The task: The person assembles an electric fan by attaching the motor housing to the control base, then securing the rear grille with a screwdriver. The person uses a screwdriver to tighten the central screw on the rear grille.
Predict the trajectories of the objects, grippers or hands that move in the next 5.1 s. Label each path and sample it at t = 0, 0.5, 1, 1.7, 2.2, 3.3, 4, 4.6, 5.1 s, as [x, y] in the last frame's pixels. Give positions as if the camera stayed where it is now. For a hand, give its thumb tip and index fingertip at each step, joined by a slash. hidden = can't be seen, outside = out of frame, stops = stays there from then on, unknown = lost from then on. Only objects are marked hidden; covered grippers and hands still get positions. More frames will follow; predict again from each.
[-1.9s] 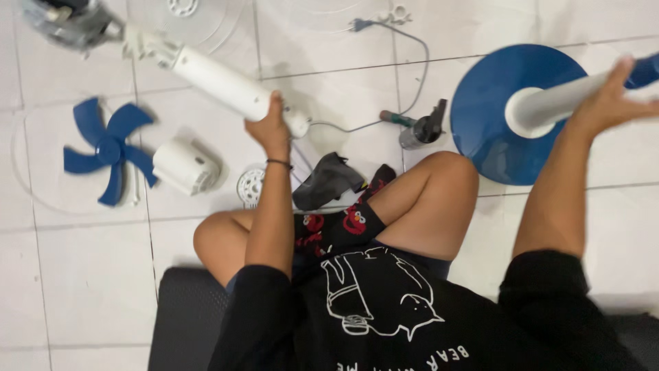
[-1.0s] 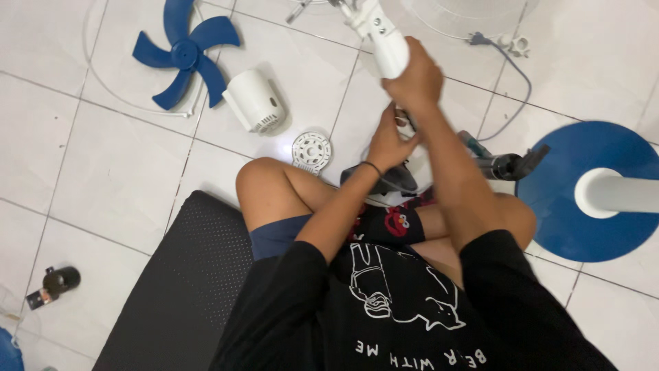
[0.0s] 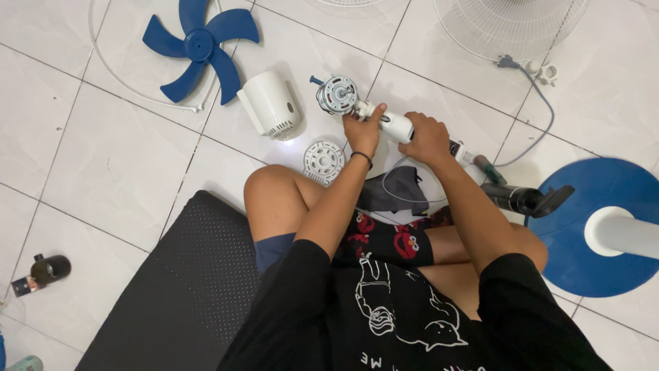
white fan control column with metal motor: [399, 128] [401, 128] [400, 129] [401, 127] [404, 124] [407, 122] [401, 113] stops
white cylindrical motor housing: [271, 105] [271, 105] [271, 105] [271, 105] [271, 105] [266, 109] [264, 110] [254, 95] [266, 123]
left hand: [384, 106]/[358, 101] [385, 113]/[363, 113] [379, 135]/[353, 130] [300, 140]/[293, 130] [287, 136]/[277, 130] [292, 123]/[235, 122] [300, 137]/[262, 110] [281, 110]/[274, 84] [279, 142]/[249, 115]
right hand: [402, 145]/[405, 119] [405, 146]/[405, 120] [408, 147]/[407, 121] [408, 146]/[409, 118] [410, 146]/[413, 112] [412, 146]/[413, 111] [372, 118]/[386, 90] stops

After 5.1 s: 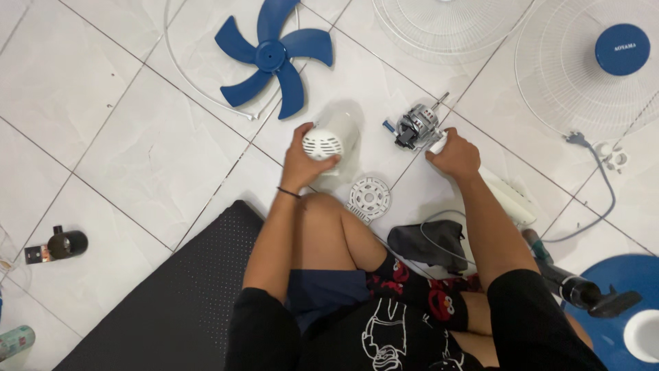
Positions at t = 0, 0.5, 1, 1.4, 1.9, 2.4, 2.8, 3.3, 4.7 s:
white fan control column with metal motor: [458, 162] [460, 161] [466, 139] [470, 164] [442, 198] [430, 193] [429, 203] [428, 199] [423, 186]
white cylindrical motor housing: [327, 139] [322, 142] [321, 146] [333, 138] [318, 143] [329, 147] [344, 161] [364, 184] [357, 144]
left hand: [337, 160]/[311, 126] [343, 167]/[316, 120] [309, 162]/[287, 131] [292, 157]/[310, 127] [285, 161]/[305, 131] [310, 178]/[295, 122] [331, 199]/[297, 124] [350, 218]/[312, 147] [317, 144]/[339, 131]
right hand: [427, 155]/[447, 133] [427, 158]/[447, 133] [440, 147]/[467, 118] [436, 164]/[472, 132] [407, 212]/[450, 162] [396, 202]/[435, 156] [396, 204]/[432, 165] [407, 203]/[431, 175] [379, 181]/[385, 156]

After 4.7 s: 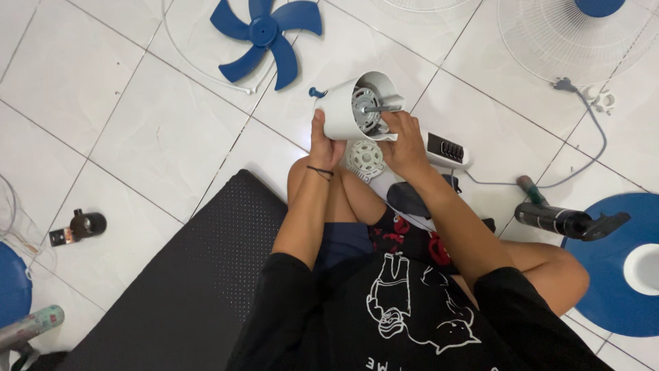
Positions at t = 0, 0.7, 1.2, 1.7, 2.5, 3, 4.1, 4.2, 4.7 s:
white fan control column with metal motor: [422, 141] [414, 139] [416, 140] [413, 132] [394, 113] [377, 101] stops
white cylindrical motor housing: [355, 107] [359, 120] [359, 119] [357, 116] [385, 37] [372, 23] [353, 17] [353, 18] [342, 30]
left hand: [315, 108]/[337, 96] [353, 136]/[327, 122] [354, 132]/[329, 114] [353, 130]/[326, 106] [353, 64]/[367, 41] [358, 59]/[356, 44] [342, 40]/[364, 36] [341, 43]/[357, 37] [341, 54]/[337, 39]
right hand: [379, 141]/[382, 112] [389, 142]/[387, 122] [385, 142]/[399, 120] [411, 152]/[425, 118] [376, 119]/[401, 87] [362, 118]/[392, 81] [371, 119]/[395, 79] [370, 121]/[393, 81] [387, 126]/[399, 117]

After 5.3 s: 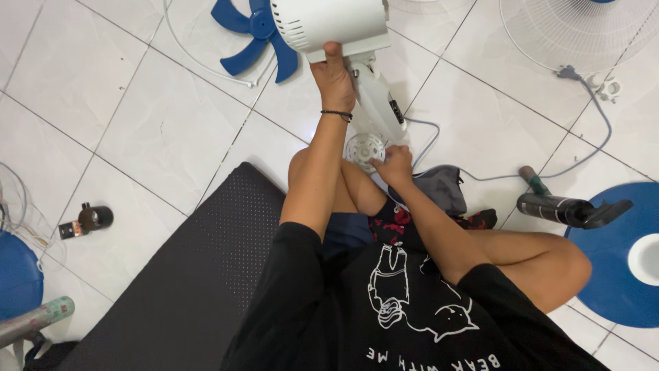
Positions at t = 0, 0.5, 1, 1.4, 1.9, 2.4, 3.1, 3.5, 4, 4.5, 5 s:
white fan control column with metal motor: [375, 98] [371, 108] [380, 146] [385, 158] [389, 164] [393, 169] [397, 172] [396, 174] [399, 183] stops
white cylindrical motor housing: [332, 21] [330, 19] [365, 66] [380, 91] [383, 92] [393, 95] [405, 103] [399, 105] [416, 125] [411, 130] [397, 127]
round white slotted motor cover plate: [364, 153] [441, 178] [479, 141] [479, 132] [469, 127] [481, 137] [496, 139] [487, 145] [490, 152] [477, 159] [449, 154]
left hand: [331, 48]/[328, 28] [311, 61]/[332, 34] [334, 91]/[355, 70] [354, 115]/[367, 95] [362, 120]/[375, 101] [374, 125]/[379, 105] [385, 135]/[388, 111] [382, 136]/[382, 109] [383, 152]/[391, 120] [374, 154]/[392, 123] [362, 137]/[376, 110]
right hand: [371, 161]/[386, 154] [459, 180]/[442, 160] [516, 165]/[491, 120] [488, 160]/[491, 115] [430, 155]/[482, 121] [447, 151]/[493, 126] [467, 170]/[512, 125] [461, 181]/[501, 126] [453, 183]/[503, 125] [433, 192]/[503, 131] [401, 178]/[462, 134]

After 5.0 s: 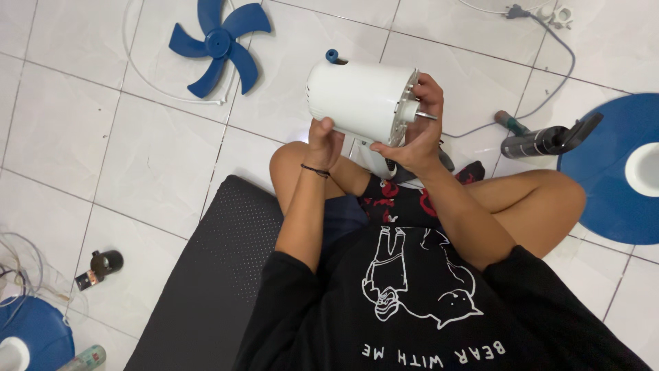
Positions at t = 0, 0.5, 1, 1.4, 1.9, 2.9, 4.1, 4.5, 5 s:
white fan control column with metal motor: [375, 159] [361, 163] [368, 157] [373, 153] [380, 137] [378, 129] stops
white cylindrical motor housing: [357, 100] [343, 96] [338, 93] [329, 92] [329, 79] [341, 82] stops
round white slotted motor cover plate: [407, 109] [380, 119] [369, 118] [355, 111] [346, 89] [346, 87] [347, 84] [349, 86] [353, 85]
left hand: [328, 119]/[338, 90] [352, 147]/[292, 84] [349, 143]/[293, 79] [333, 134]/[297, 87] [323, 105]/[315, 83] [341, 101]/[316, 77] [321, 87]/[317, 74] [324, 89]/[317, 73] [327, 89]/[320, 75]
right hand: [371, 147]/[416, 87] [343, 143]/[396, 97] [338, 143]/[382, 101] [374, 112]/[368, 75] [361, 91]/[348, 72] [357, 57]/[345, 40] [351, 53]/[338, 49] [346, 50]/[329, 54] [334, 61]/[325, 60]

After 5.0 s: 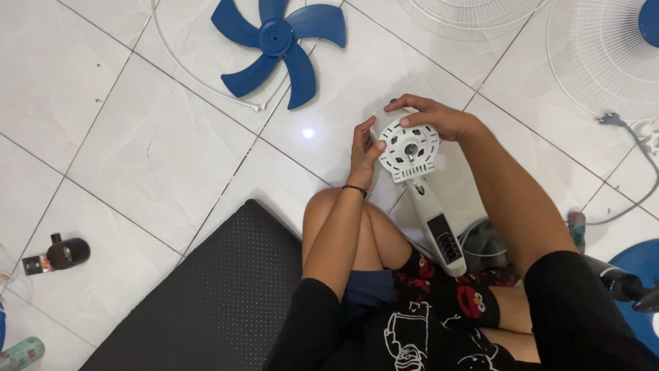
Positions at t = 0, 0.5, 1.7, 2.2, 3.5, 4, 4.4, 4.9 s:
white cylindrical motor housing: [404, 141] [404, 140] [405, 132] [406, 133] [400, 135] [398, 138] [409, 124] [409, 123]
round white slotted motor cover plate: [410, 149] [410, 149] [406, 139] [407, 139] [399, 143] [398, 146] [416, 129] [418, 123]
left hand: [383, 144]/[374, 119] [383, 144]/[374, 118] [408, 160]/[373, 113] [409, 159]/[373, 114] [396, 165]/[390, 136] [403, 164]/[390, 132] [398, 152]/[372, 116] [402, 151]/[370, 121]
right hand: [404, 125]/[390, 112] [396, 122]/[383, 115] [440, 153]/[421, 108] [425, 166]/[424, 118] [432, 172]/[434, 127] [428, 167]/[435, 132] [412, 162]/[443, 136] [411, 160]/[432, 120]

